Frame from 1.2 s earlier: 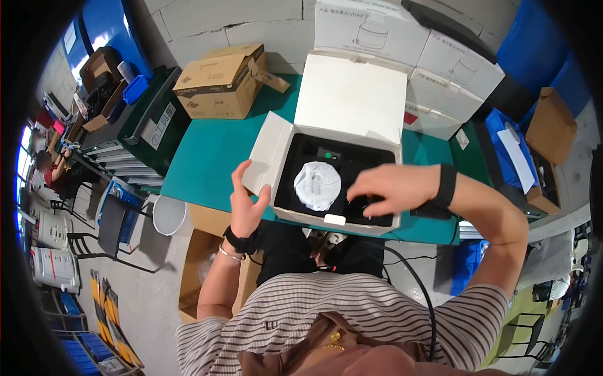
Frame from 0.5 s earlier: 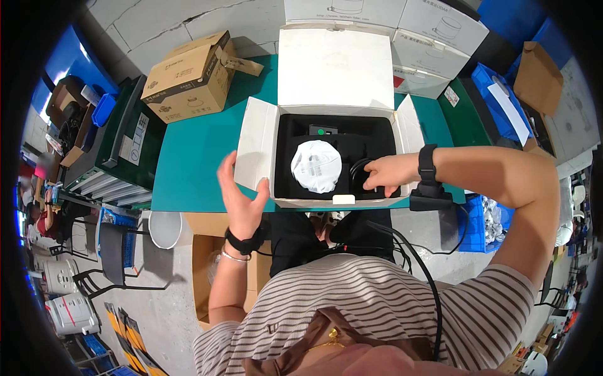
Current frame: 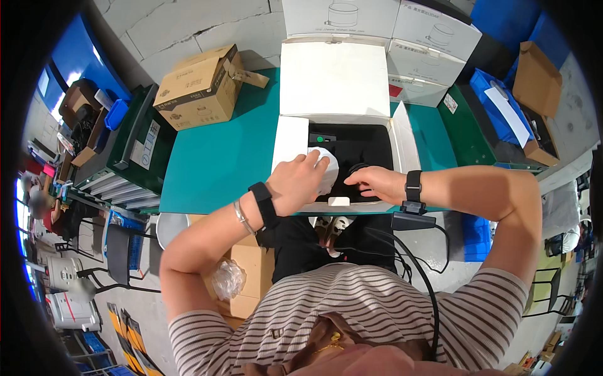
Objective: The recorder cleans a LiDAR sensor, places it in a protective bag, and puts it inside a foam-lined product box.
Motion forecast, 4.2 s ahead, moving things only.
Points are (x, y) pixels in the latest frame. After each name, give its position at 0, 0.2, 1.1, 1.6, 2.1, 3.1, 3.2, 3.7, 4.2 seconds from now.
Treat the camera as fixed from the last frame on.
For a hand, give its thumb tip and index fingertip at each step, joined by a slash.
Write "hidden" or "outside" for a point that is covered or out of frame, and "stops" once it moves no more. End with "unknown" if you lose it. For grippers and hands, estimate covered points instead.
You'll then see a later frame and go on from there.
white-bagged LiDAR sensor with cable: (322, 169) (317, 162) (321, 171) (322, 176) (336, 163) (420, 172) (414, 174) (410, 176) (409, 183)
left hand: (308, 195)/(323, 163) (314, 192)/(341, 166) (297, 195)/(320, 154) (302, 196)/(325, 153) (304, 196)/(336, 137) (408, 183)/(422, 148) (404, 184)/(418, 149) (423, 173)/(429, 143) (296, 187)/(290, 148)
right hand: (344, 181)/(344, 185) (349, 175)/(344, 179) (345, 172)/(343, 176) (363, 179)/(357, 170) (365, 211)/(362, 186) (439, 183)/(437, 174) (435, 181)/(433, 172) (435, 177)/(433, 172) (424, 157)/(421, 143)

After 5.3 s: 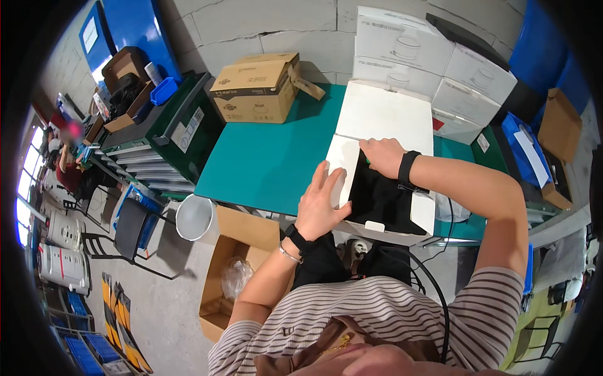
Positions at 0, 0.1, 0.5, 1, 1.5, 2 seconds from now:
white foam-lined product box: (383, 188) (385, 188) (376, 192) (338, 201) (269, 191) (248, 143)
black interface box with short cable: (369, 164) (369, 165) (370, 160) (408, 116) (314, 99) (376, 133)
left hand: (347, 204)/(341, 171) (348, 206)/(342, 172) (339, 211)/(332, 173) (302, 223)/(296, 188) (241, 220)/(229, 193) (219, 160)/(201, 147)
right hand: (371, 161)/(369, 149) (371, 168)/(371, 153) (373, 168)/(376, 155) (421, 121)/(417, 126) (334, 102)/(326, 105) (400, 135)/(391, 138)

